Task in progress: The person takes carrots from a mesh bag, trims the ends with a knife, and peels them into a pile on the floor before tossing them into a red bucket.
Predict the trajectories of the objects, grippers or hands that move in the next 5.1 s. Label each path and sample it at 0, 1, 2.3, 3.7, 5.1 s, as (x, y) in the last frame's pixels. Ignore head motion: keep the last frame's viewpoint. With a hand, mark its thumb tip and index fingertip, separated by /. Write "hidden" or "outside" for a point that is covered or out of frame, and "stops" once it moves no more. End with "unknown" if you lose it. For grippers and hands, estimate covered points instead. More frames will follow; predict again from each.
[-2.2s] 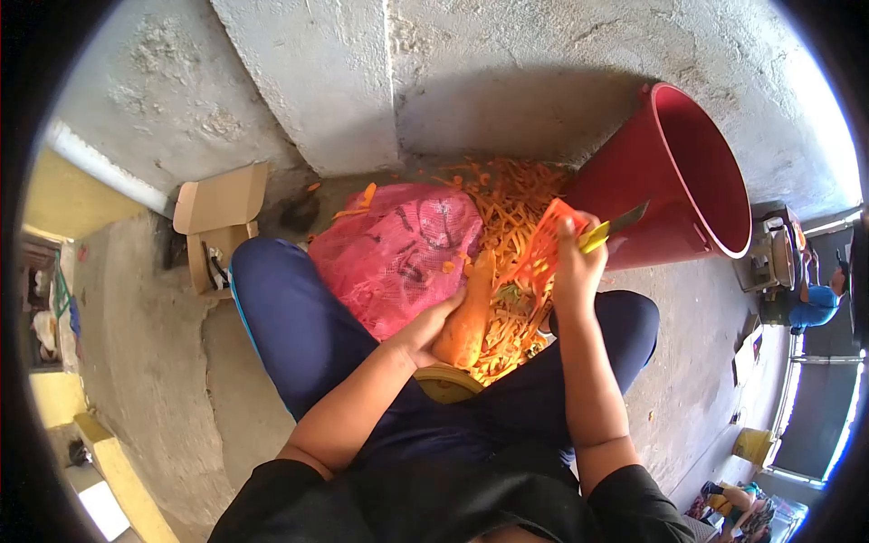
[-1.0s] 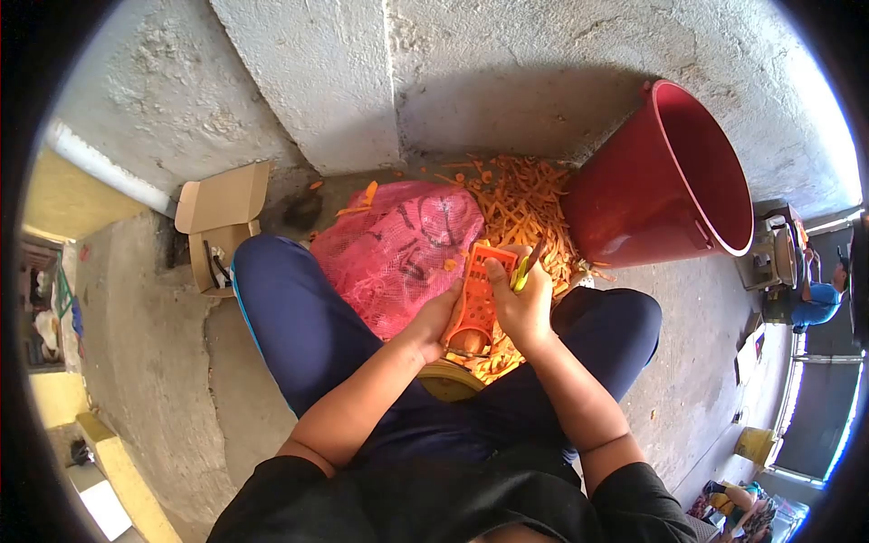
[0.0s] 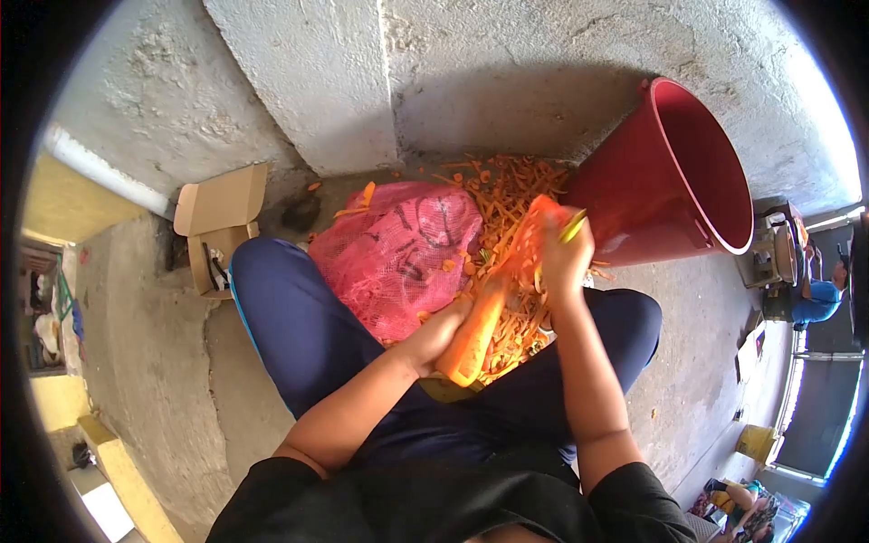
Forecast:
large orange carrot: (474, 334) (472, 329) (469, 325) (458, 326) (463, 339)
orange plastic grater-peeler: (532, 239) (530, 231) (577, 216) (475, 286) (473, 298)
knife with yellow-green handle: (573, 227) (569, 215) (616, 215) (530, 256) (517, 271)
left hand: (467, 296)/(494, 319) (458, 297)/(485, 310) (460, 297)/(483, 312) (451, 275)/(480, 283) (461, 282)/(488, 294)
right hand: (549, 213)/(554, 216) (546, 206)/(551, 214) (593, 195)/(592, 196) (481, 258)/(481, 253) (480, 264)/(486, 259)

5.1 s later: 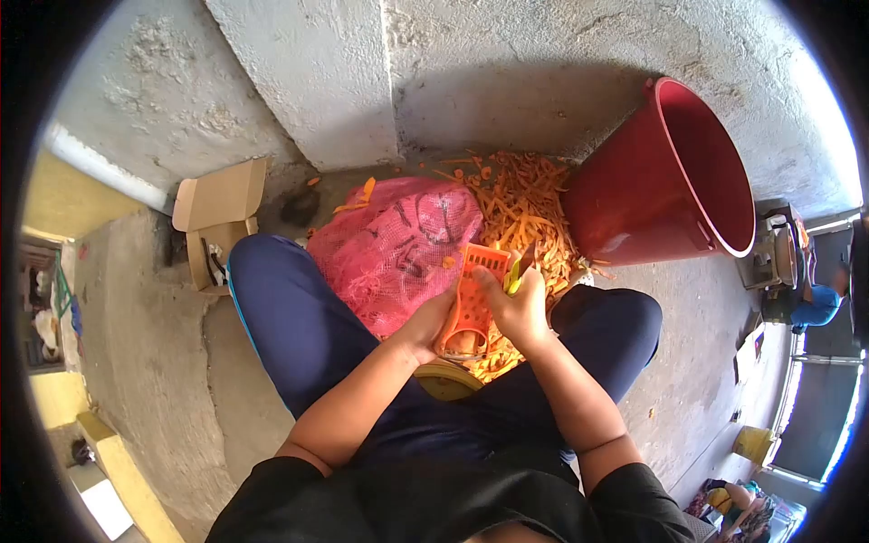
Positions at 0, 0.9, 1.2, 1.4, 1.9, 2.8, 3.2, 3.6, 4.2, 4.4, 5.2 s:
large orange carrot: (463, 339) (465, 335) (463, 310) (454, 303) (475, 331) (456, 289) (466, 292) (472, 320) (470, 320) (466, 317) (466, 341)
orange plastic grater-peeler: (474, 299) (521, 246) (531, 254) (483, 295) (576, 218) (526, 312) (522, 324) (518, 326) (518, 277) (550, 252) (490, 287)
knife with yellow-green handle: (519, 271) (565, 238) (592, 242) (542, 274) (616, 215) (514, 273) (506, 289) (513, 298) (540, 247) (599, 247) (534, 264)
left hand: (461, 281)/(489, 294) (464, 296)/(490, 314) (453, 281)/(485, 294) (450, 274)/(481, 281) (466, 299)/(492, 319) (468, 312)/(460, 283) (478, 316)/(466, 288) (489, 342)/(482, 312) (472, 292)/(489, 301) (466, 284)/(488, 301) (471, 284)/(495, 299)
right hand: (481, 264)/(487, 259) (535, 225)/(539, 224) (544, 233)/(544, 228) (488, 270)/(491, 265) (592, 196)/(592, 203) (514, 288)/(512, 280) (503, 305)/(506, 295) (503, 305)/(501, 297) (525, 251)/(528, 252) (573, 230)/(566, 234) (513, 251)/(506, 250)

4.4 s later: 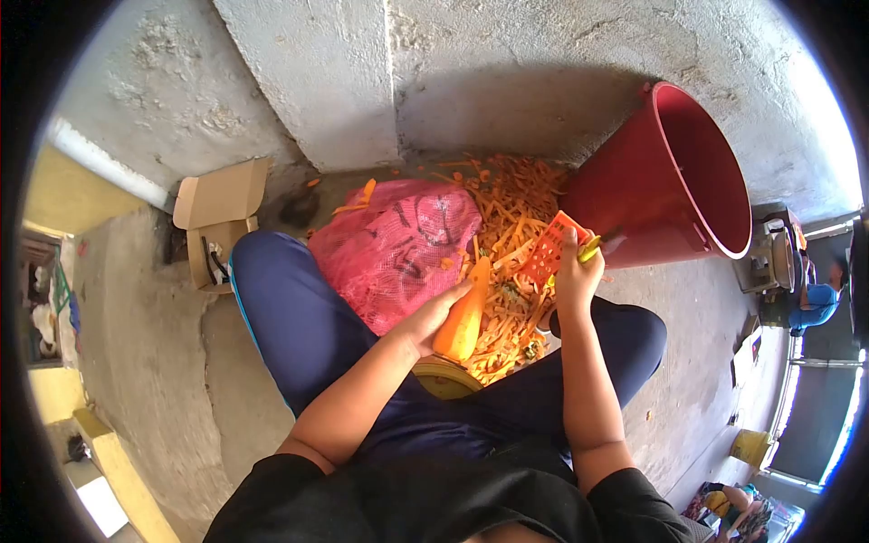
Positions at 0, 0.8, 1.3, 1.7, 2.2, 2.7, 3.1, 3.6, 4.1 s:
large orange carrot: (464, 315) (464, 338) (468, 317) (448, 289) (458, 286) (463, 316) (447, 270) (462, 284) (467, 288)
orange plastic grater-peeler: (547, 251) (488, 284) (571, 228) (518, 276) (494, 315) (516, 294) (519, 334) (517, 339) (511, 341)
knife with yellow-green handle: (595, 246) (531, 263) (607, 225) (542, 246) (509, 259) (545, 251) (500, 286) (496, 298) (494, 298)
left hand: (465, 282)/(486, 299) (470, 282)/(493, 296) (487, 333)/(485, 299) (467, 288)/(462, 275) (385, 255)/(458, 263) (471, 336)/(471, 291) (460, 295)/(454, 257) (470, 315)/(473, 275) (469, 311)/(469, 278)
right hand: (569, 230)/(563, 233) (511, 249)/(504, 249) (591, 210)/(586, 216) (522, 251)/(524, 251) (491, 271)/(466, 273) (522, 267)/(512, 269) (508, 304)/(509, 294) (501, 308)/(503, 302) (491, 306)/(499, 308)

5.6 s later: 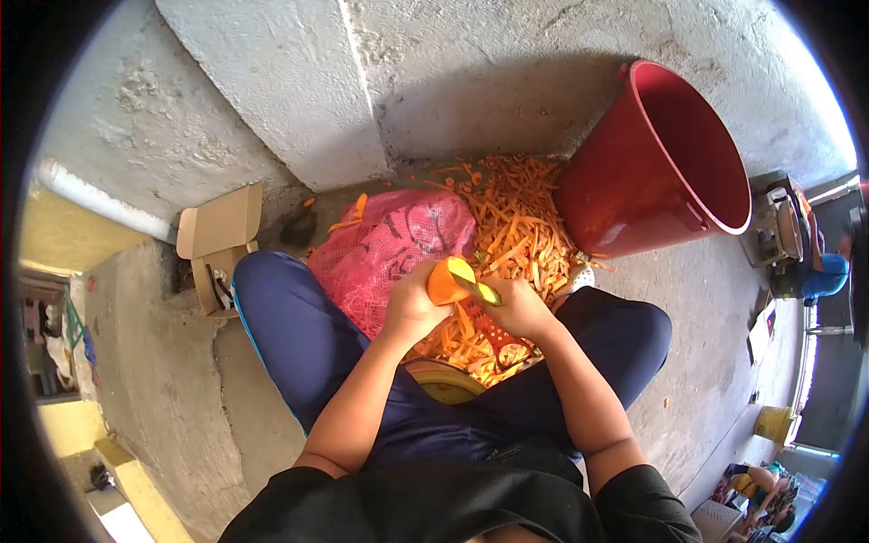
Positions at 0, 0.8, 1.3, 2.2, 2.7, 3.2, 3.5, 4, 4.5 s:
large orange carrot: (448, 281) (457, 302) (464, 294) hidden hidden hidden hidden hidden hidden
orange plastic grater-peeler: (501, 339) (497, 337) (484, 370) (546, 355) (366, 237) (511, 298) (542, 311) (532, 295) (530, 290)
knife with yellow-green handle: (479, 289) (482, 289) (477, 291) (464, 294) (585, 276) (462, 268) (493, 266) (485, 258) (481, 255)
left hand: (454, 299)/(451, 270) (449, 308)/(450, 285) (455, 309)/(454, 280) (367, 274)/(364, 277) (363, 311)/(361, 310) (383, 289)/(382, 290) (383, 287)/(380, 290) (399, 279)/(399, 278) (408, 260)/(409, 263)
right hand: (481, 301)/(484, 296) (483, 303)/(486, 301) (472, 353)/(477, 351) (508, 304)/(501, 278) (478, 265)/(457, 221) (542, 236)/(545, 209) (526, 274)/(525, 274) (516, 264)/(514, 263) (511, 260)/(509, 259)

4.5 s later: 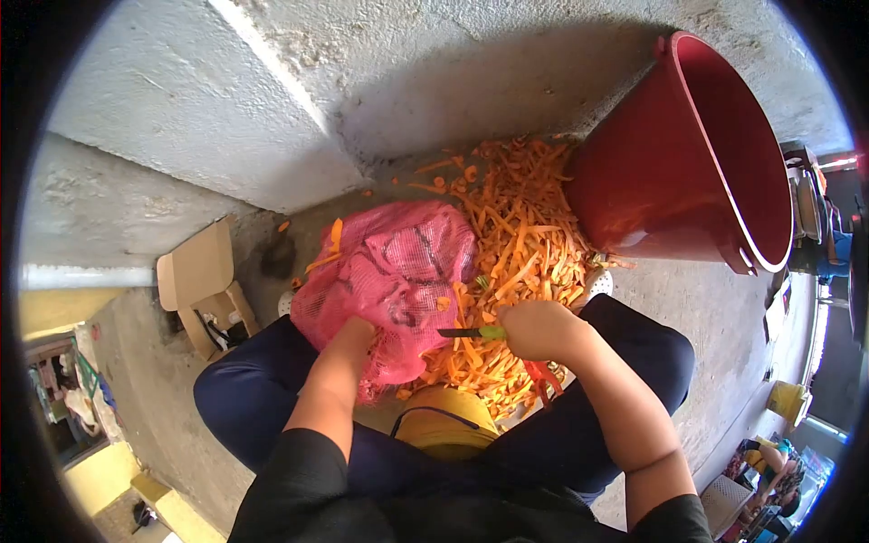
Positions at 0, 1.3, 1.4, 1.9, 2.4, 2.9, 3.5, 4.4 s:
large orange carrot: hidden (302, 523) outside (430, 413) (445, 417) (455, 429) (458, 427) (471, 450)
orange plastic grater-peeler: (542, 376) (561, 391) (550, 393) (519, 409) (530, 385) (462, 435) (582, 292) (590, 296)
knife with yellow-green handle: (481, 331) (558, 352) (557, 347) (559, 363) (579, 352) (514, 403) (632, 285) (641, 301)
left hand: (399, 298)/(401, 298) (285, 533)/(259, 489) outside/(250, 516) (416, 404)/(438, 396) (431, 408)/(459, 398) (435, 395)/(467, 394) (440, 413)/(476, 419) (451, 428)/(486, 436)
right hand: (519, 338)/(516, 332) (549, 379)/(550, 358) (540, 377)/(540, 358) (514, 380)/(506, 377) (527, 360)/(518, 352) (461, 411)/(474, 394) (601, 273)/(603, 272) (614, 283)/(625, 280)

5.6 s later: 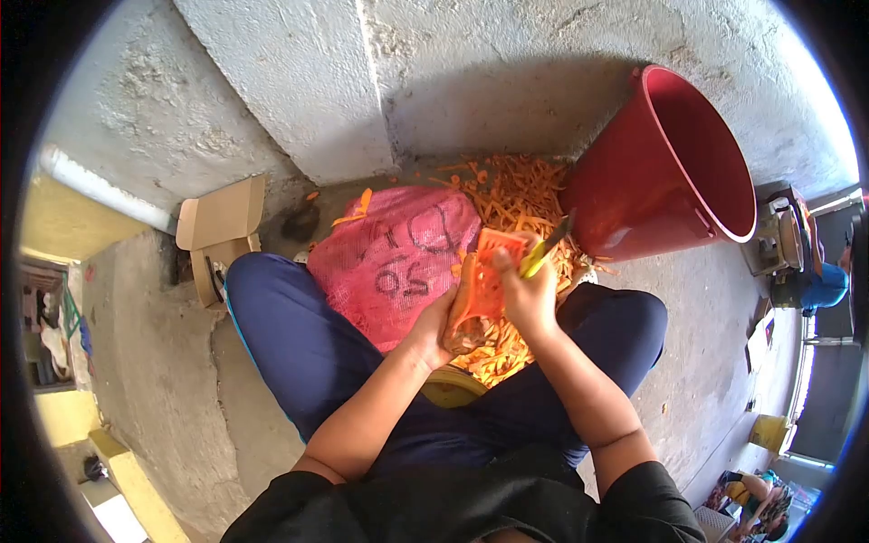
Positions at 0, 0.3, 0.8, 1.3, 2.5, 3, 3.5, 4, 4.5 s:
large orange carrot: (464, 310) (467, 326) (463, 331) (475, 316) (468, 314) (467, 332) (468, 319) (470, 333) (465, 336)
orange plastic grater-peeler: (490, 274) (478, 287) (479, 293) (562, 212) (503, 271) (477, 293) (522, 247) (504, 257) (478, 295)
knife with yellow-green handle: (543, 250) (517, 261) (531, 258) (600, 206) (560, 242) (520, 266) (579, 228) (547, 241) (529, 264)
left hand: (456, 287)/(482, 293) (456, 288)/(482, 293) (459, 288)/(483, 295) (461, 296)/(484, 308) (461, 292)/(489, 299) (457, 285)/(483, 286) (461, 293)/(484, 300) (467, 299)/(491, 309) (454, 286)/(482, 288)
right hand: (496, 252)/(505, 243) (490, 251)/(504, 240) (486, 259)/(495, 247) (573, 193)/(582, 193) (513, 240)/(524, 231) (483, 264)/(497, 249) (535, 224)/(544, 220) (519, 230)/(531, 224) (485, 260)/(494, 251)

